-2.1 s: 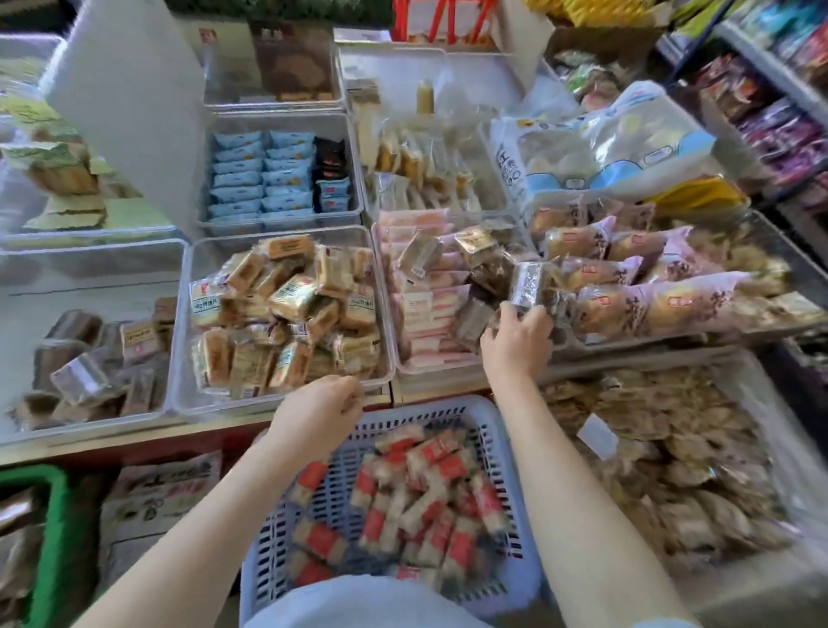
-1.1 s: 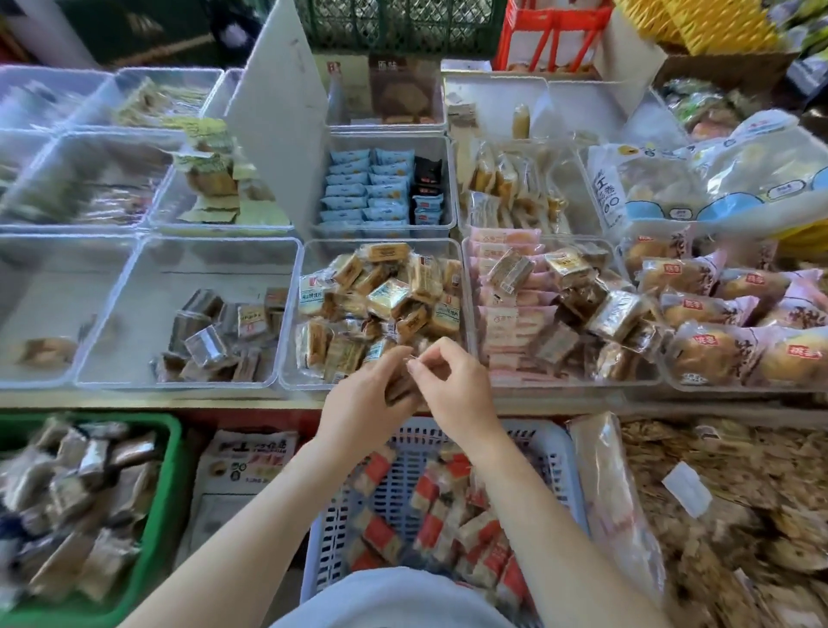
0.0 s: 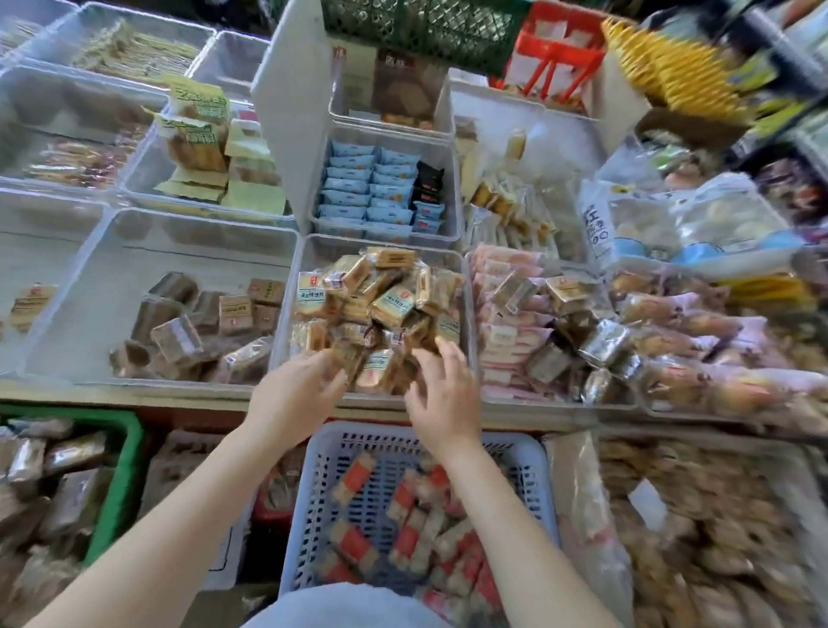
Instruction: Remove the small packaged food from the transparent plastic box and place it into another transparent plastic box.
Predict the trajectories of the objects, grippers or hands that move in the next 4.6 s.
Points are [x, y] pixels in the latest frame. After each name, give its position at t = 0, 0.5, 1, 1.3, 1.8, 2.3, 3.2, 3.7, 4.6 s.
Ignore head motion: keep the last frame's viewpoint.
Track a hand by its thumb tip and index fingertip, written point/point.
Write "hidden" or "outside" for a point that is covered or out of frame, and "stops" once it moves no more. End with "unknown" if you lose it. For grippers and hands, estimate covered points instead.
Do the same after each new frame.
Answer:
dark brown cake in clear wrapper: [549, 363] [561, 353] [478, 364] [303, 353] [206, 331] [227, 345] stops
brown cake in clear wrapper: hidden hidden hidden hidden hidden hidden [486, 373] [223, 299] [190, 308]
left hand: [344, 367]/[342, 364] [459, 405]/[459, 399] [478, 401]/[466, 333] [327, 365]/[294, 335] [217, 354]/[218, 319] [431, 381]/[429, 377] [502, 385]/[475, 357] [217, 299]/[207, 287] [425, 391]/[422, 389]
right hand: [416, 382]/[417, 351] [527, 383]/[550, 347] [467, 369]/[475, 362] [380, 365]/[384, 355] [368, 377]/[377, 365] [518, 391]/[531, 368] [504, 391]/[510, 366] [420, 380]/[434, 353] [504, 368]/[516, 349]

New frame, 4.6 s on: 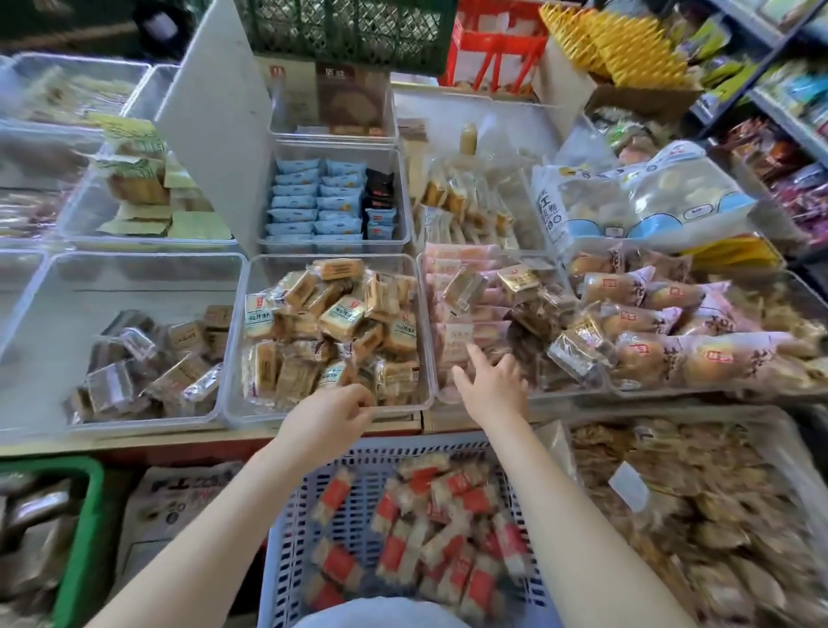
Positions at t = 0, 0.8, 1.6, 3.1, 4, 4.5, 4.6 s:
brown cake in clear wrapper: [499, 359] [303, 376] [162, 377] hidden hidden hidden hidden
wrapped cake with yellow label: [519, 281] [519, 281] [519, 281] [202, 358] [189, 373] stops
brown cake in clear wrapper: [464, 289] [464, 289] [464, 289] [464, 289] [464, 289] [466, 295] [446, 301]
left hand: [373, 401]/[372, 399] [299, 392]/[280, 366] [233, 343]/[230, 330] [215, 374]/[182, 342] [338, 357]/[337, 360] [364, 354]/[362, 352] [363, 358]/[364, 354]
right hand: [460, 366]/[474, 346] [380, 392]/[385, 355] [390, 384]/[403, 364] [302, 384]/[306, 352] [438, 357]/[436, 332] [454, 305]/[454, 290] [448, 307]/[452, 284]

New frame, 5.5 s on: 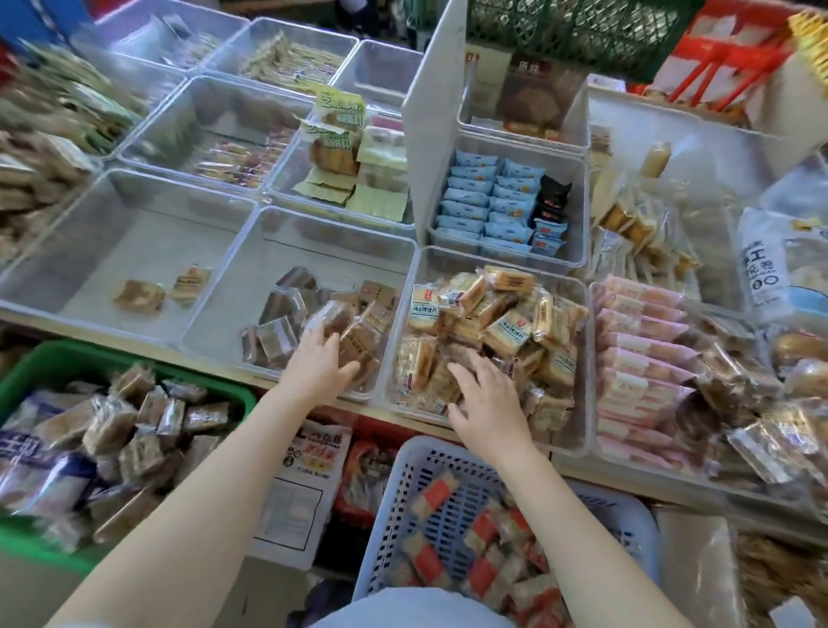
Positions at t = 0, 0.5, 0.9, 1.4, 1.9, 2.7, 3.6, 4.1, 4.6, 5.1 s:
brown cake in shiny wrapper: [761, 454] [761, 454] [768, 442] [719, 425] [452, 384] [333, 321] [330, 338] stops
brown cake in clear wrapper: hidden hidden hidden hidden hidden hidden [717, 366] [681, 451] [660, 442] [596, 402]
brown cake in clear wrapper: hidden hidden hidden hidden hidden hidden hidden [655, 419] [621, 417] [621, 417]
left hand: [353, 360]/[330, 327] [532, 377]/[530, 373] [606, 436]/[599, 436] [597, 434]/[595, 430] [432, 397]/[440, 362] [365, 350]/[332, 314] [599, 416]/[596, 411] [594, 446]/[591, 443] [595, 446]/[598, 447] [627, 439]/[609, 410]
right hand: [453, 395]/[453, 358] [588, 416]/[585, 402] [758, 476]/[780, 442] [716, 450]/[740, 437] [478, 402]/[465, 358] [444, 407]/[442, 376] [707, 401]/[712, 364] [692, 462]/[692, 442] [666, 441]/[667, 426] [650, 406]/[629, 418]

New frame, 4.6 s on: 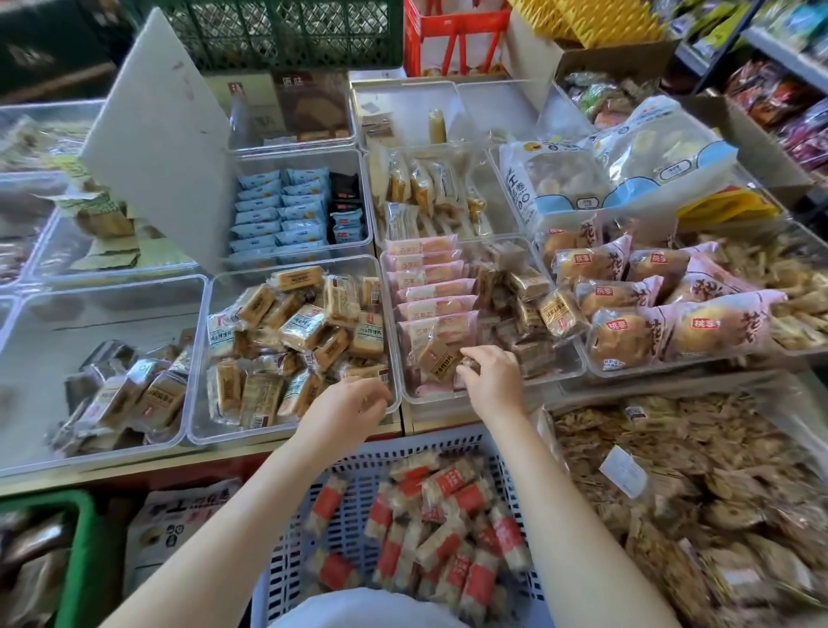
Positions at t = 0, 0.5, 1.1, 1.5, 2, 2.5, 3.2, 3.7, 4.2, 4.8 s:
brown cake in clear wrapper: [468, 366] [363, 358] [114, 364] [110, 384] [110, 384] [110, 384] hidden hidden hidden hidden
brown cake in clear wrapper: [437, 360] [437, 360] [437, 360] [434, 361] [429, 362] [257, 388] [73, 390] [75, 384] hidden hidden
brown cake in clear wrapper: [533, 357] [533, 357] [533, 357] [533, 357] [533, 357] [533, 357] [533, 357] [533, 357] [532, 354] [361, 385]
left hand: [382, 396]/[392, 395] [372, 380]/[360, 360] [123, 373]/[112, 370] [220, 375]/[227, 367] [340, 381]/[343, 365] [261, 400]/[265, 360] [166, 398]/[113, 366] [345, 392]/[337, 362] [401, 395]/[401, 368] [364, 404]/[352, 345]
right hand: [462, 364]/[465, 351] [397, 342]/[387, 360] [349, 384]/[366, 372] [370, 371]/[378, 345] [428, 376]/[446, 361] [287, 401]/[265, 367] [268, 408]/[265, 378] [418, 379]/[418, 357] [520, 351]/[529, 337] [388, 390]/[374, 369]

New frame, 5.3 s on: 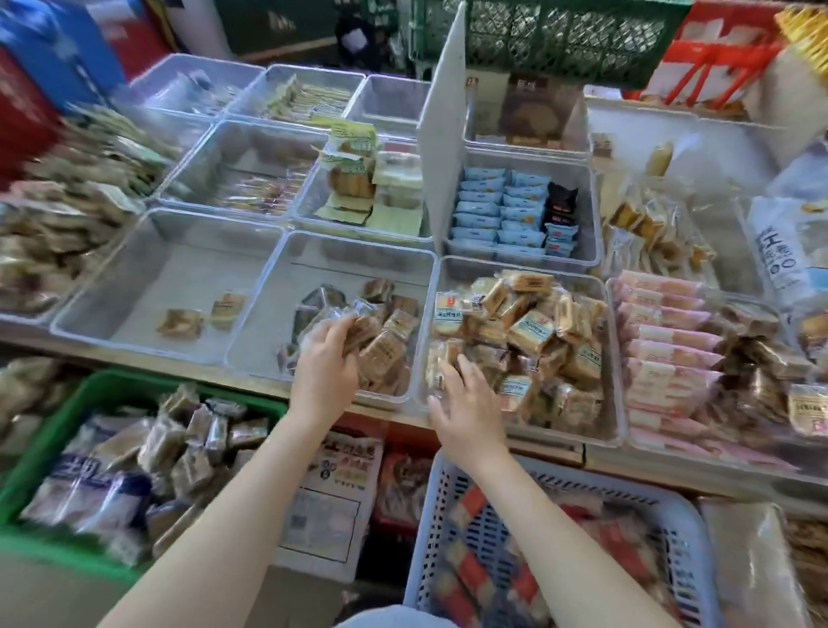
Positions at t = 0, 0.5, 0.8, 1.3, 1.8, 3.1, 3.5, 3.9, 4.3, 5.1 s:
brown cake in clear wrapper: [334, 331] [333, 337] [329, 353] [347, 364] stops
wrapped cake with gold label: [807, 410] [807, 410] [807, 410] [807, 410] [821, 402] [292, 333] [302, 318] stops
brown cake in clear wrapper: hidden hidden hidden hidden hidden hidden hidden hidden [785, 405] [586, 416]
left hand: [345, 353]/[349, 317] [348, 376]/[358, 347] [353, 363]/[348, 329] [455, 375]/[450, 376] [673, 432]/[664, 441] [292, 344]/[291, 313] [313, 337]/[293, 357] [441, 371]/[440, 375] [622, 409]/[611, 409] [555, 444]/[568, 378]
right hand: [434, 392]/[442, 358] [423, 407]/[434, 372] [423, 406]/[432, 370] [487, 412]/[480, 408] [801, 436]/[805, 390] [393, 378]/[405, 356] [390, 377]/[403, 362] [482, 393]/[480, 402] [767, 418]/[792, 402] [593, 438]/[603, 405]

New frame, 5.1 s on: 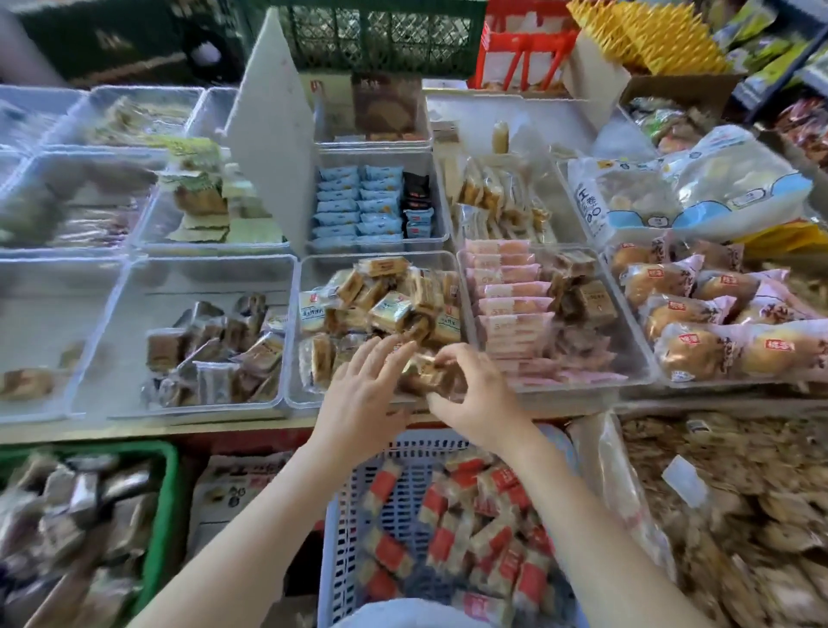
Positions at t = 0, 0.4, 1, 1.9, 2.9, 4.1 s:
brown cake in clear wrapper: [426, 374] [177, 396] [140, 372] hidden hidden hidden
brown cake in clear wrapper: hidden hidden hidden [570, 340] [211, 368] [267, 345]
left hand: [409, 407]/[408, 345] [184, 417]/[165, 384] [165, 372]/[153, 361] [484, 373]/[483, 364] [209, 390]/[184, 365] [460, 362]/[440, 330]
right hand: [429, 392]/[435, 361] [246, 380]/[261, 355] [251, 387]/[262, 383] [545, 349]/[554, 333] [268, 388]/[280, 356] [549, 358]/[548, 341]

